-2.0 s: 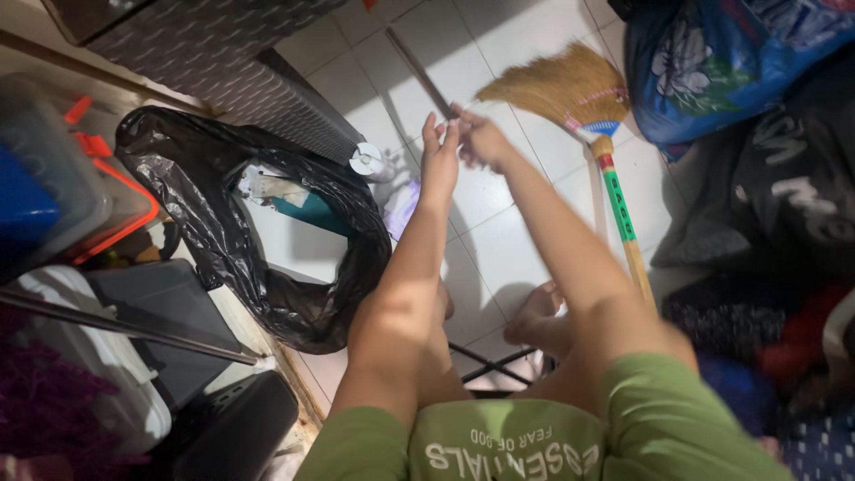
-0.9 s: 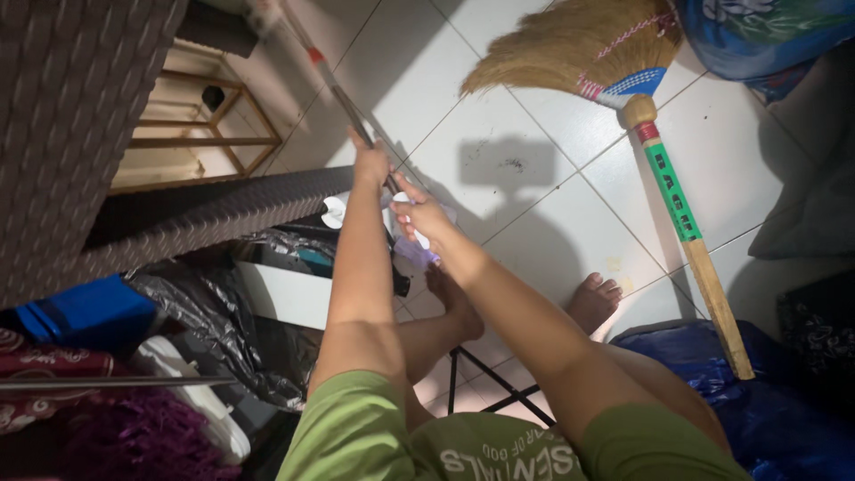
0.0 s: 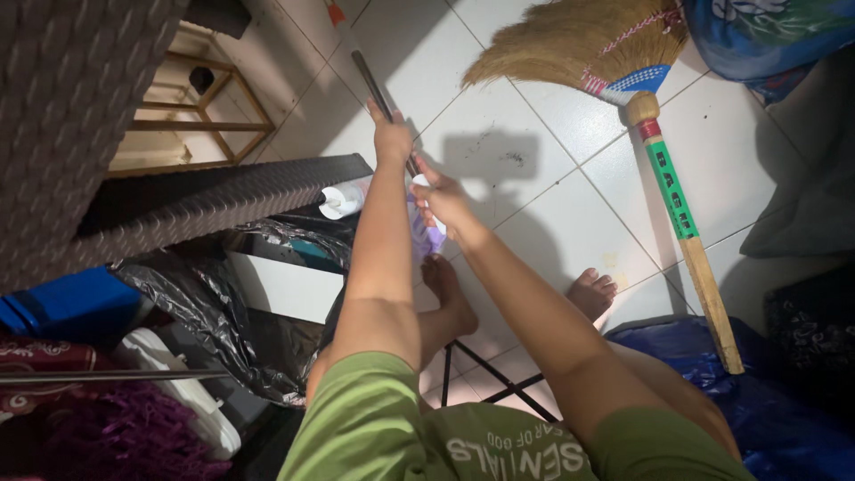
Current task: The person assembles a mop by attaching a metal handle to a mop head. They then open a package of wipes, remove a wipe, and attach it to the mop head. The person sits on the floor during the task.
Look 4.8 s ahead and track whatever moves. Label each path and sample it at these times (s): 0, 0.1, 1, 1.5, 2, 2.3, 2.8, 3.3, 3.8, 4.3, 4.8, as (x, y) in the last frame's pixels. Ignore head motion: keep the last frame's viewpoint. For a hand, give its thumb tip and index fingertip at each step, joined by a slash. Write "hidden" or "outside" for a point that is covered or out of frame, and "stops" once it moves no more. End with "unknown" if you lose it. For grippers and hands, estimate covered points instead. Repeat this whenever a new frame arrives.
flat mop with metal handle and orange collar: (347, 36) (342, 48) (327, 64) (360, 36) outside outside (341, 42) (328, 46) (364, 18) outside (352, 62)
left hand: (397, 119)/(363, 102) (391, 123)/(360, 109) (382, 133)/(347, 121) (412, 105)/(377, 91) (465, 42)/(430, 19) (429, 74)/(393, 45) (380, 120)/(351, 108) (381, 113)/(347, 103) (416, 91)/(377, 78) (463, 40)/(420, 16) (425, 118)/(421, 100)
right hand: (412, 193)/(417, 161) (410, 197)/(412, 165) (407, 195)/(406, 172) (437, 170)/(437, 149) (486, 124)/(484, 99) (445, 148)/(449, 120) (404, 187)/(402, 162) (406, 175)/(408, 154) (446, 149)/(444, 130) (487, 118)/(485, 96) (447, 162)/(440, 140)

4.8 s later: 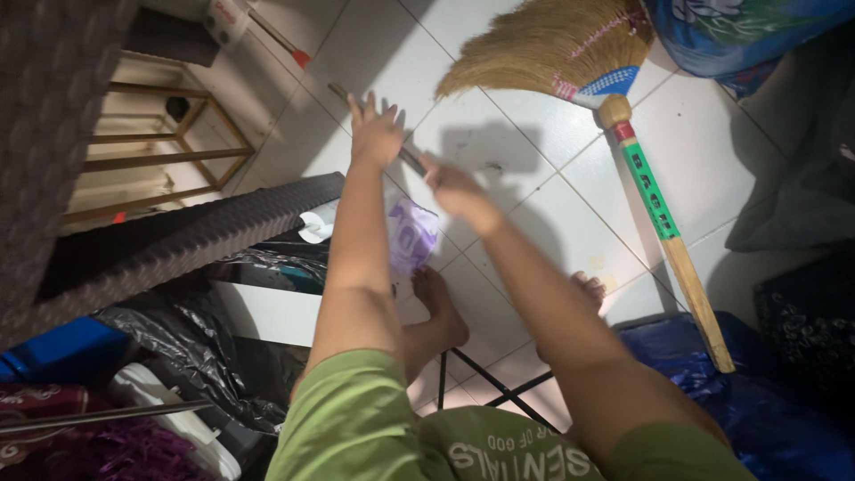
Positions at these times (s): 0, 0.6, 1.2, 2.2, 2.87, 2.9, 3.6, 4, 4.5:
flat mop with metal handle and orange collar: (318, 75) (326, 85) (368, 129) (410, 132) (390, 124) (393, 120) (401, 64) (399, 1) outside
left hand: (400, 126)/(396, 106) (410, 133)/(380, 86) (460, 155)/(423, 114) (525, 180)/(514, 146) (489, 184)/(438, 147) (490, 181)/(440, 144) (468, 130)/(431, 89) (437, 96)/(408, 49) (394, 100)/(362, 45)
right hand: (426, 170)/(417, 148) (441, 187)/(432, 159) (482, 230)/(476, 199) (539, 256)/(534, 223) (496, 267)/(496, 230) (495, 264)/(497, 227) (484, 208)/(483, 183) (441, 171)/(447, 153) (395, 177)/(405, 152)

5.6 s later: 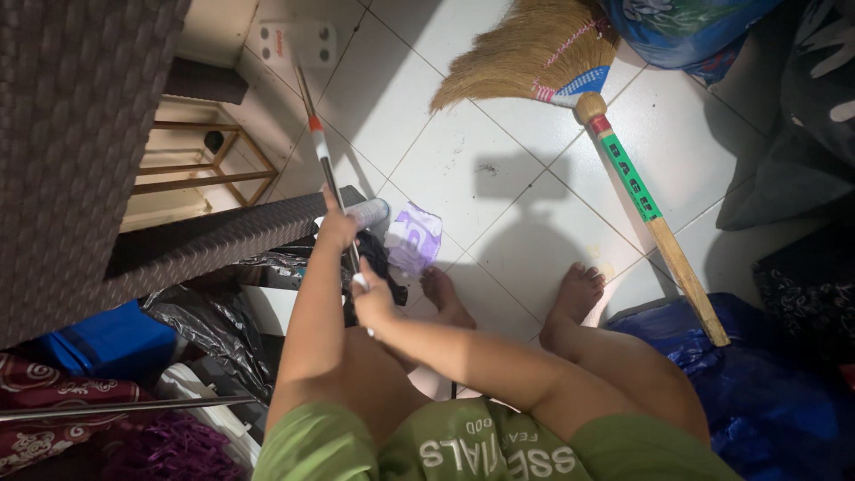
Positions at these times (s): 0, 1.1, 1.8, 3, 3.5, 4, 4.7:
flat mop with metal handle and orange collar: (321, 144) (308, 119) (317, 104) (359, 123) (399, 122) (480, 138) (370, 108)
left hand: (350, 218)/(317, 187) (352, 175)/(317, 154) (402, 166)/(399, 165) (450, 174)/(453, 173) (501, 165)/(508, 164) (606, 195)/(620, 189) (468, 160)/(469, 158)
right hand: (354, 285)/(361, 258) (365, 239)/(368, 210) (419, 195)/(411, 166) (487, 210)/(476, 179) (549, 203)/(533, 171) (684, 247)/(681, 214) (499, 194)/(487, 158)

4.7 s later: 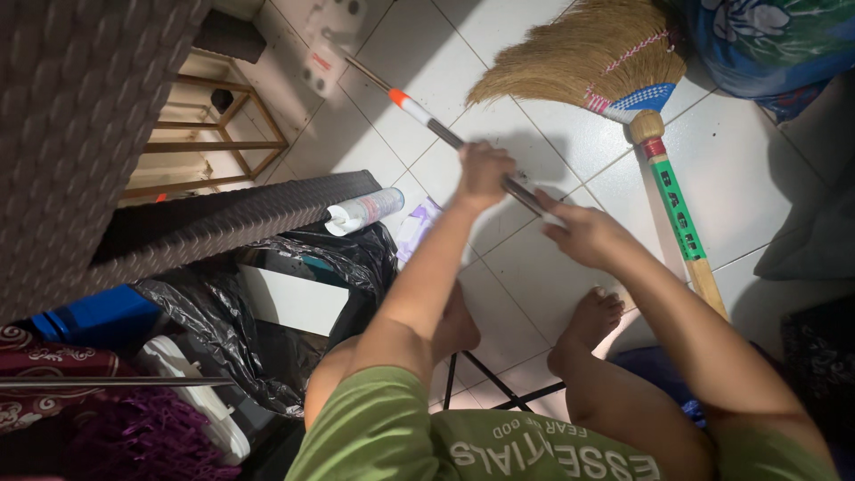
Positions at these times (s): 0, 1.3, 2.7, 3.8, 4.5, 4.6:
flat mop with metal handle and orange collar: (415, 112) (392, 64) (483, 1) (525, 38) (593, 130) (580, 119)
left hand: (509, 181)/(511, 180) (453, 149)/(412, 118) (521, 81)/(526, 68) (628, 173)/(625, 160) (648, 286)/(696, 274) (607, 287)/(652, 261)
right hand: (542, 230)/(535, 189) (473, 198)/(469, 173) (540, 121)/(542, 95) (632, 268)/(636, 218) (677, 386)/(706, 335) (656, 339)/(684, 293)

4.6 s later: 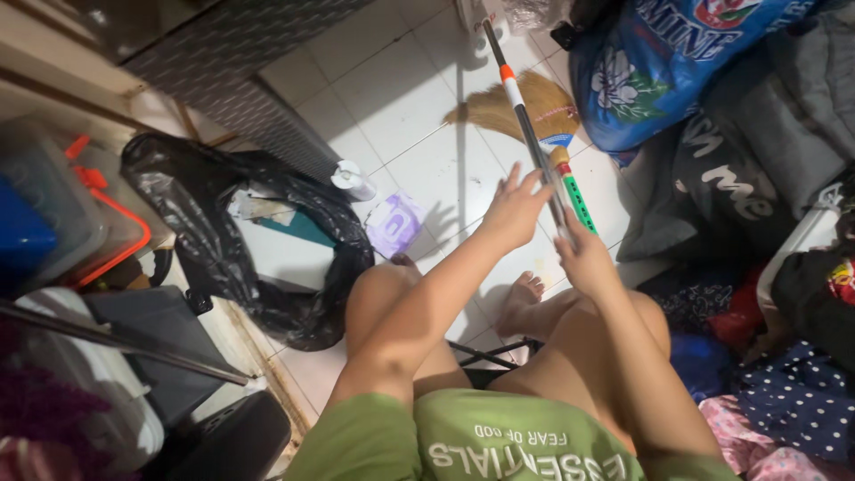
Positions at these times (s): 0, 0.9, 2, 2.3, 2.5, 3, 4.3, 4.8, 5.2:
flat mop with metal handle and orange collar: (513, 91) (467, 83) (471, 83) (452, 54) (446, 41) (462, 27) (485, 57) (462, 34) (473, 55)
left hand: (526, 212)/(551, 187) (491, 179)/(501, 159) (506, 192)/(519, 144) (500, 154)/(505, 126) (497, 138)/(495, 120) (516, 114)/(507, 76) (539, 151)/(535, 114) (517, 125)/(512, 94) (518, 146)/(519, 120)
right hand: (558, 241)/(568, 210) (519, 197)/(511, 195) (533, 196)/(536, 166) (505, 157)/(507, 138) (501, 137)/(498, 125) (525, 131)/(520, 100) (544, 168)/(551, 136) (522, 139)/(527, 108) (529, 171)/(536, 143)

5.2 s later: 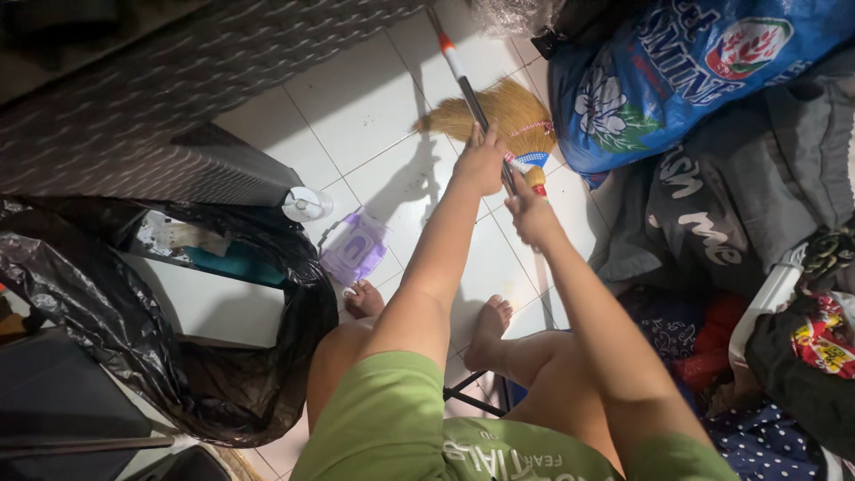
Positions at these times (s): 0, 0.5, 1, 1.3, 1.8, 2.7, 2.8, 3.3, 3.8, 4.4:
flat mop with metal handle and orange collar: (454, 63) (465, 102) (475, 134) (490, 159) (514, 252) (662, 371) (668, 383) (663, 414) (674, 435) (697, 395)
dirty wet wipe: hidden hidden hidden hidden hidden (481, 148) (471, 165) (406, 227) (405, 216) (416, 195)
left hand: (495, 172)/(498, 143) (500, 202)/(504, 168) (509, 223)/(518, 205) (519, 213)/(532, 204) (469, 194)/(477, 186) (435, 204)/(431, 180) (411, 205)/(405, 185) (400, 201)/(402, 180) (402, 183)/(401, 181) (407, 170)/(404, 167)
right hand: (506, 201)/(515, 171) (514, 245)/(521, 214) (530, 284)/(541, 252) (585, 340)/(605, 303) (664, 466)/(680, 443) (664, 420)/(685, 392) (673, 429)/(693, 402) (681, 463)/(695, 434) outside/(710, 454) (702, 444)/(722, 414)

